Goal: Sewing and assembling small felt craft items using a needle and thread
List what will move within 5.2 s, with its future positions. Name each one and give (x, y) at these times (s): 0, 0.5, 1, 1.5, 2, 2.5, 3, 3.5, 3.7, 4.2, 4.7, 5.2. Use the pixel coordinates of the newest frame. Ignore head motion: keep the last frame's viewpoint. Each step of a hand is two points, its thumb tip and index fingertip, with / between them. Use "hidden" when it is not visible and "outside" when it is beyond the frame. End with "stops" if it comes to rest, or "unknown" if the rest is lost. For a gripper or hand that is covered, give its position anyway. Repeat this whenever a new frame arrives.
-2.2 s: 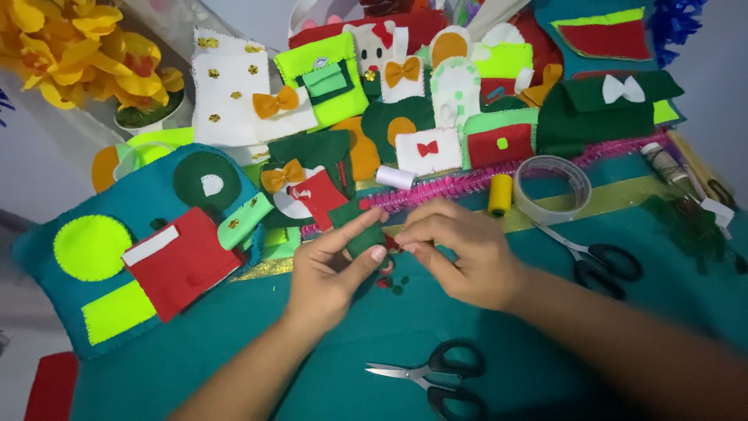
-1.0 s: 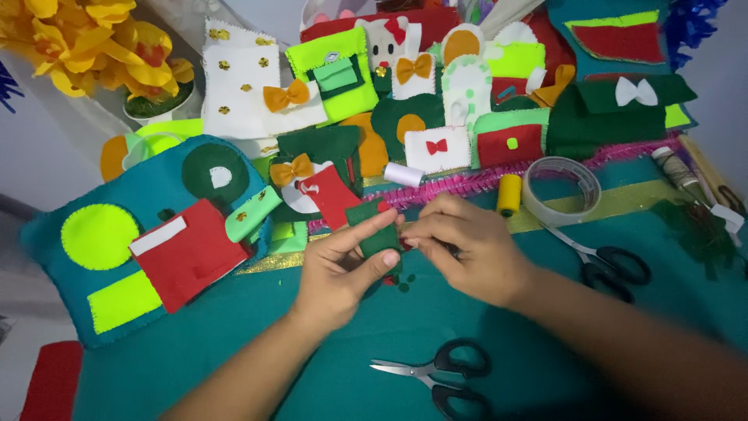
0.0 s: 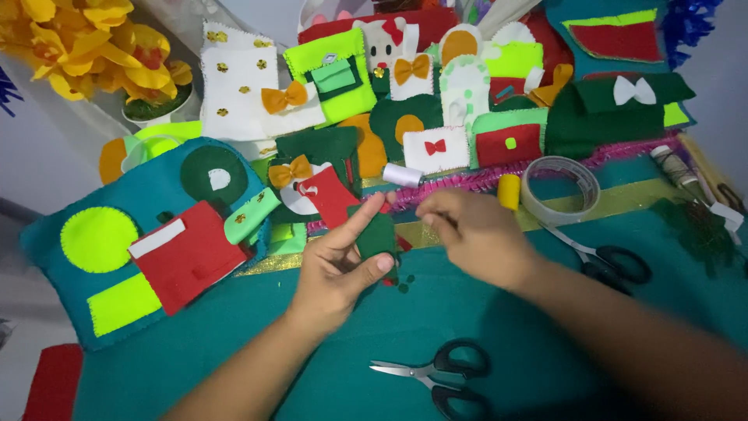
small dark green felt piece: (374, 234) (379, 238) (380, 239) (383, 241) (383, 238) (385, 237) (354, 218) (346, 218) (346, 219) (361, 225) (372, 234) (377, 236)
sewing needle with thread: (401, 241) (401, 242) (402, 253) (405, 249) (408, 239) (413, 233) (412, 226) (456, 174) (462, 173) (399, 226) (394, 242) (399, 247)
left hand: (390, 264)/(375, 201) (397, 265)/(390, 201) (400, 266)/(393, 201) (405, 266)/(398, 200) (402, 262)/(392, 198) (398, 266)/(398, 219) (377, 232)/(375, 202) (362, 222)/(347, 185) (364, 222)/(347, 186) (382, 238)/(371, 193) (394, 256)/(385, 204) (398, 261)/(391, 209)
right hand: (432, 217)/(422, 218) (414, 242)/(409, 249) (412, 253)/(412, 265) (414, 240)/(407, 247) (418, 235)/(410, 235) (423, 228)/(414, 233) (420, 231)/(404, 214) (480, 164)/(457, 160) (495, 162)/(470, 163) (424, 229)/(406, 216) (413, 234)/(397, 231) (411, 236)/(395, 235)

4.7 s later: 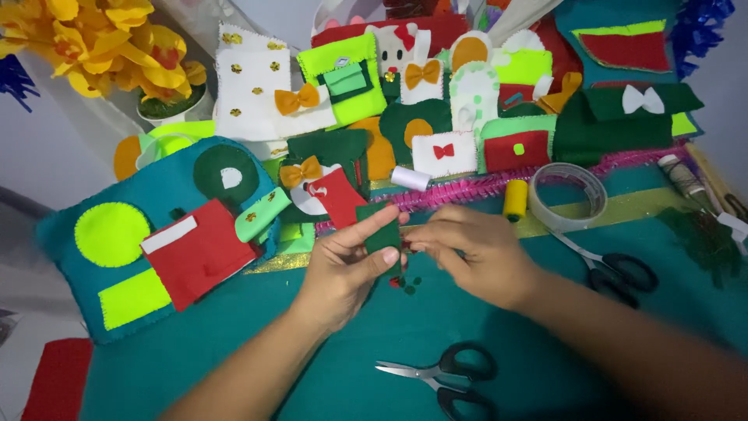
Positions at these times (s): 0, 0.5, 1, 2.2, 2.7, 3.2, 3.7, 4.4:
small dark green felt piece: (381, 234) (386, 236) (388, 236) (382, 231) (383, 231) (366, 218) (372, 224) (379, 232)
sewing needle with thread: (403, 242) (408, 247) hidden (411, 245) (418, 230) (411, 233) (404, 236) (403, 239)
left hand: (403, 257)/(394, 205) (407, 261)/(400, 210) (408, 270)/(402, 216) (403, 261)/(393, 201) (403, 262)/(394, 208) (389, 244)/(374, 192) (389, 245)/(378, 196) (403, 257)/(393, 204)
right hand: (422, 235)/(407, 232) (420, 236)/(405, 235) (414, 251)/(398, 248) (421, 248)/(419, 259) (431, 228)/(414, 226) (498, 174)/(480, 171) (435, 235)/(420, 232) (422, 238)/(405, 237)

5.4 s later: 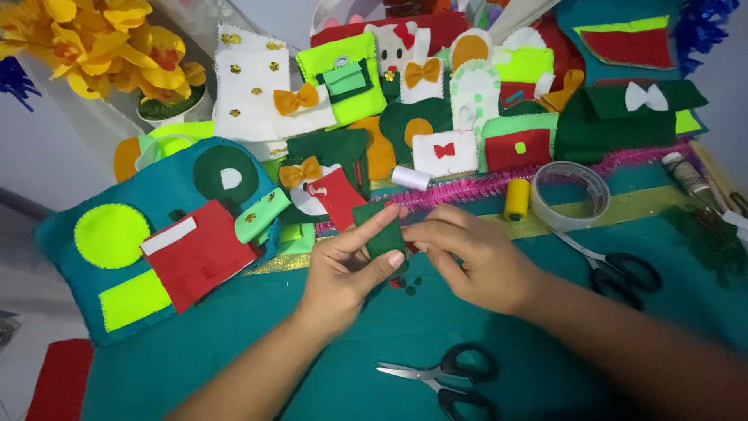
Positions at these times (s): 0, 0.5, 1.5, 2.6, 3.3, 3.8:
small dark green felt piece: (381, 233) (382, 233) (386, 236) (384, 236) (377, 230) (366, 220)
sewing needle with thread: (404, 239) (405, 239) hidden (408, 248) (419, 231) hidden
left hand: (401, 260)/(391, 208) (402, 261)/(392, 208) (408, 264)/(401, 212) (399, 261)/(401, 214) (394, 251)/(391, 208) (386, 238)/(379, 199)
right hand: (424, 237)/(402, 237) (426, 240)/(402, 237) (438, 237)/(429, 234) (419, 250)/(417, 265) (436, 223)/(416, 225) (500, 212)/(476, 209)

